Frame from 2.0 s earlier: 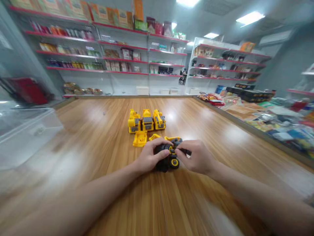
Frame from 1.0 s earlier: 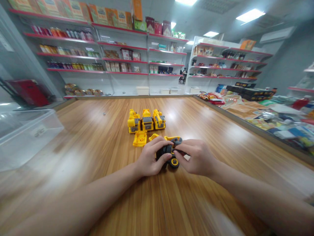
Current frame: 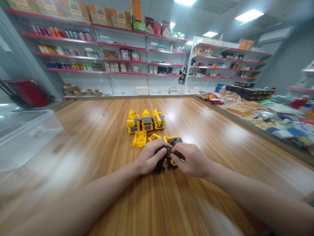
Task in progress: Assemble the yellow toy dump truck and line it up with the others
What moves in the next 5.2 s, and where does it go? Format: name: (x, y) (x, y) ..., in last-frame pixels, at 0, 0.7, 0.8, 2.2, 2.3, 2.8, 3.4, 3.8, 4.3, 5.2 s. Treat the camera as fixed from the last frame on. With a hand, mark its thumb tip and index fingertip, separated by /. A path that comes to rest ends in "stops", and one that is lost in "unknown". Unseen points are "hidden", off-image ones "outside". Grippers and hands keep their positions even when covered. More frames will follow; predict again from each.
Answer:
black toy truck chassis: (161, 161) (160, 161) (160, 161) (164, 150) (164, 150) (164, 147) (155, 155) stops
small black screwdriver: (178, 155) (178, 155) (178, 155) (183, 147) (184, 146) (181, 144) (182, 141) (183, 140) (183, 139) (181, 143)
black toy wheel with yellow hub: (168, 151) (167, 152) (167, 151) (171, 146) (171, 146) (174, 144) (164, 143) stops
left hand: (167, 151)/(172, 150) (167, 151)/(172, 149) (166, 150)/(173, 148) (170, 154)/(174, 142) (170, 153)/(174, 141) (169, 151)/(172, 140) (160, 140)/(166, 140) stops
right hand: (173, 156)/(175, 158) (174, 156)/(175, 157) (174, 155)/(176, 157) (177, 148)/(175, 151) (178, 148)/(175, 148) (180, 136)/(177, 141) (178, 144)/(174, 138) (177, 142)/(177, 145) (179, 141)/(176, 138) (178, 146)/(175, 147)

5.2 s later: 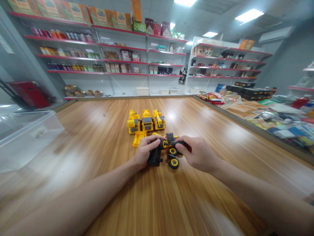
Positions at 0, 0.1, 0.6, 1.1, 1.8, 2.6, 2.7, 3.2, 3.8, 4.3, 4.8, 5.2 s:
black toy truck chassis: (155, 155) (155, 155) (155, 156) (155, 157) (156, 162) (166, 142) (167, 140) (167, 138) (163, 145) stops
small black screwdriver: (182, 143) (182, 144) (183, 143) (182, 144) (175, 155) (181, 159) (182, 160) (188, 153) (190, 147) stops
black toy wheel with yellow hub: (164, 143) (164, 144) (164, 145) (164, 146) (164, 151) hidden hidden hidden hidden hidden hidden hidden
black toy wheel with yellow hub: (174, 163) (174, 163) (174, 163) (174, 163) (174, 163) (174, 162) (173, 159) (178, 150) (178, 143) stops
left hand: (161, 141)/(167, 140) (162, 141)/(167, 141) (161, 142)/(165, 141) (162, 143)/(165, 142) (159, 149)/(168, 146) (160, 142)/(163, 133) (159, 141)/(164, 132) (163, 145)/(169, 136) (171, 157)/(175, 149) (173, 161)/(177, 149) (172, 160)/(175, 151) (171, 161)/(173, 149)
right hand: (178, 146)/(176, 147) (178, 146)/(177, 148) (178, 144)/(181, 153) (178, 144)/(177, 150) (179, 158)/(176, 160) (174, 169)/(173, 162) (173, 167)/(171, 159) (175, 157)/(174, 148) (181, 145)/(175, 139) (180, 145)/(172, 139) (178, 147)/(172, 136) (179, 150)/(172, 139)

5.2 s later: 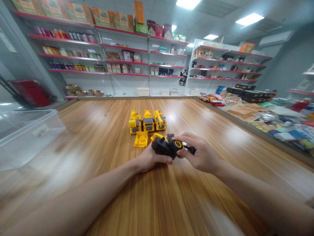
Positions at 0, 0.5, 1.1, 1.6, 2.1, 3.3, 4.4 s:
black toy truck chassis: (164, 147) (163, 147) (161, 148) (162, 153) stops
black toy wheel with yellow hub: (178, 144) (175, 145) (174, 149) stops
left hand: (172, 161)/(174, 150) (171, 159)/(173, 152) (170, 161)/(169, 151) (171, 158)/(164, 152) stops
right hand: (180, 151)/(173, 140) (176, 152)/(174, 139) (183, 150)/(181, 149) (181, 151)/(181, 154) (180, 151)/(181, 152) (179, 151)/(184, 161) (179, 152)/(180, 154)

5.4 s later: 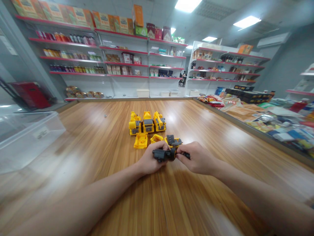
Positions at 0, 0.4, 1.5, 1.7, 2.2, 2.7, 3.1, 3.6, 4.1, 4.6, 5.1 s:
black toy truck chassis: (161, 155) (161, 154) (167, 150) (167, 150) (167, 150) (160, 144) (164, 150) (166, 154) (168, 160) (171, 161) (174, 160)
small black screwdriver: (185, 154) (183, 154) (184, 158) (184, 158) (181, 157) (184, 140) (187, 150) (186, 152) (187, 150) (187, 147) (188, 151)
black toy wheel with yellow hub: hidden hidden (159, 158) (159, 158) (159, 158) hidden hidden hidden (164, 167) (167, 169) (160, 170)
black toy wheel with yellow hub: (173, 154) (172, 154) (174, 159) (174, 159) (174, 159) (171, 152) (171, 161) (172, 164) (178, 164) (181, 163) (176, 166)
black toy wheel with yellow hub: hidden hidden hidden hidden hidden (181, 153) (181, 153) (179, 152) (177, 145) (174, 148) (173, 148)
left hand: (170, 163)/(164, 154) (168, 161)/(164, 154) (174, 167)/(175, 154) (175, 167)/(176, 155) (174, 167)/(175, 154) (168, 155)/(171, 147) (171, 152)/(172, 152) (169, 145)/(170, 147) (173, 153)/(171, 146) (174, 157)/(172, 144) (174, 162)/(177, 151)
right hand: (179, 158)/(183, 162) (175, 157)/(178, 164) (178, 161)/(179, 169) (178, 161)/(179, 170) (175, 161)/(180, 169) (185, 141)/(186, 149) (182, 153)/(180, 153) (183, 157)/(182, 152) (178, 141)/(181, 148) (176, 148)/(177, 147) (176, 154)/(173, 149)

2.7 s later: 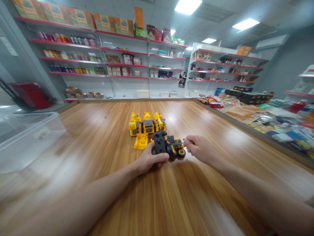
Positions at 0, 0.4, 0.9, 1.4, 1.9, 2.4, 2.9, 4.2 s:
black toy truck chassis: (160, 144) (164, 151) (166, 155) (168, 160) (171, 161) (174, 161) (161, 165) (160, 168)
small black screwdriver: (184, 141) (187, 151) (186, 153) (187, 150) (187, 147) (188, 151) (186, 152) (184, 156)
black toy wheel with yellow hub: hidden hidden hidden (164, 168) (167, 170) (160, 170) (153, 171) (152, 173)
black toy wheel with yellow hub: (171, 152) (171, 161) (172, 165) (178, 164) (181, 163) (176, 167) (171, 171) (169, 175)
black toy wheel with yellow hub: (181, 154) (181, 154) (179, 152) (176, 146) (174, 149) (173, 148) (170, 152) (171, 156)
left hand: (168, 156)/(171, 147) (171, 152)/(172, 152) (169, 145)/(170, 147) (173, 154)/(171, 146) (174, 157)/(172, 145) (174, 163)/(177, 152) (167, 153)/(171, 150) (169, 156)/(173, 153)
right hand: (184, 141)/(186, 149) (182, 154)/(180, 153) (183, 158)/(181, 153) (178, 142)/(181, 149) (176, 148)/(177, 147) (176, 154)/(173, 149) (178, 154)/(177, 157) (177, 159)/(178, 158)

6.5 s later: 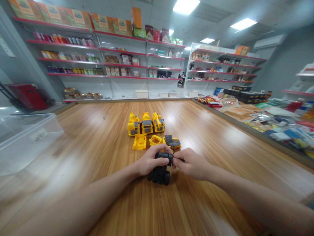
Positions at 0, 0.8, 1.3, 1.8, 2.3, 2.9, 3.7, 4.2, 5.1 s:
black toy truck chassis: (159, 170) (158, 164) (162, 139) (164, 145) (158, 144) (159, 144) (160, 145) (158, 144) (157, 151)
small black screwdriver: (180, 159) (183, 156) (180, 155) (181, 155) (184, 146) (184, 146) (185, 145) (184, 147) (182, 159)
black toy wheel with yellow hub: (167, 178) (167, 170) (172, 134) (169, 137) (160, 135) (162, 136) (164, 136) (161, 134) (164, 142)
black toy wheel with yellow hub: (170, 159) (166, 151) hidden hidden hidden hidden hidden (149, 140) hidden
black toy wheel with yellow hub: hidden (171, 153) (172, 152) (172, 150) (172, 146) (171, 145) (171, 145) (168, 147) (167, 158)
left hand: (169, 161)/(172, 155) (163, 152)/(167, 146) (158, 143)/(161, 135) (168, 153)/(171, 142) (159, 151)/(164, 135) (162, 153)/(166, 138) (163, 154)/(167, 141) (158, 149)/(165, 137) (152, 156)/(165, 146)
right hand: (173, 162)/(175, 170) (175, 151)/(177, 160) (177, 158)/(174, 155) (176, 160)/(176, 155) (178, 149)/(178, 149) (177, 148)/(174, 144) (176, 149)/(175, 146) (174, 149)/(174, 148) (175, 162)/(177, 169)

